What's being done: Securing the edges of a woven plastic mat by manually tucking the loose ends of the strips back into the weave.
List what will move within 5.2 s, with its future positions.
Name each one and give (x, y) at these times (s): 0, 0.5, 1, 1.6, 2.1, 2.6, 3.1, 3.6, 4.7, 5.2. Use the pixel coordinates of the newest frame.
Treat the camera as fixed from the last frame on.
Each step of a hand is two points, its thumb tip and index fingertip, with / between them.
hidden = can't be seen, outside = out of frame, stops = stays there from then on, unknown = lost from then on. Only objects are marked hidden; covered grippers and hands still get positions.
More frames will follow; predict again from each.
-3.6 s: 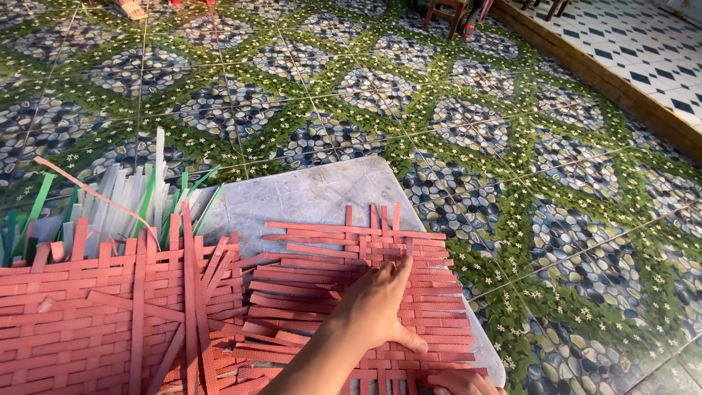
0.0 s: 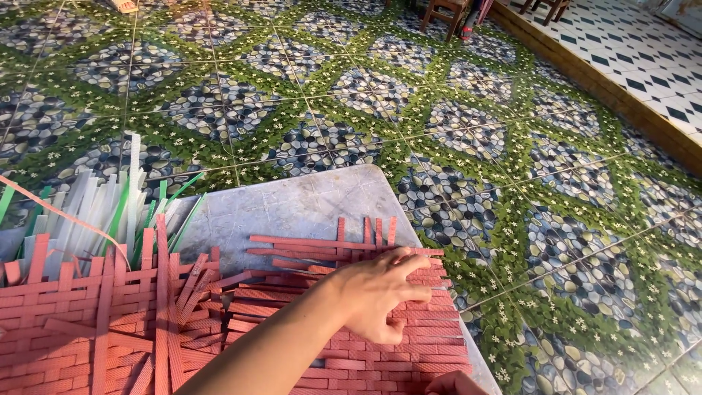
left hand: (397, 334)/(430, 299) (395, 342)/(430, 306) (406, 349)/(411, 324) outside/(412, 337) (378, 377)/(419, 339) outside/(417, 342) outside/(418, 342) outside/(417, 343) outside/(418, 343) outside/(418, 342)

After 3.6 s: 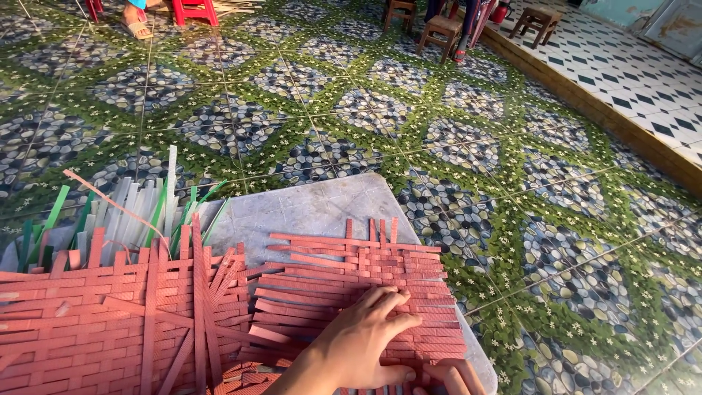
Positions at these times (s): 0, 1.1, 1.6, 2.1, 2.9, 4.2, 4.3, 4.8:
right hand: (420, 378)/(419, 368) (427, 375)/(434, 386) (432, 371)/(432, 380) (429, 385)/(422, 372) (425, 378)/(420, 374) (422, 380)/(418, 381) (422, 388)/(419, 382) (427, 392)/(423, 369)

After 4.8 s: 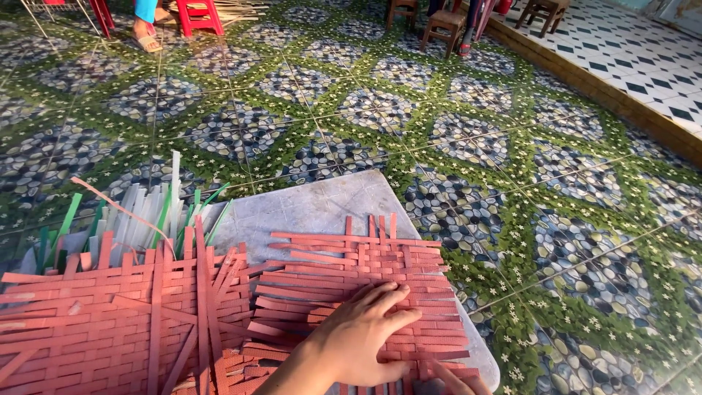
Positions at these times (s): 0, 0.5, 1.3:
left hand: (412, 366)/(421, 314) (394, 369)/(394, 316) (386, 384)/(393, 320)
right hand: (431, 388)/(426, 365) (425, 382)/(427, 364) (429, 370)/(425, 366)

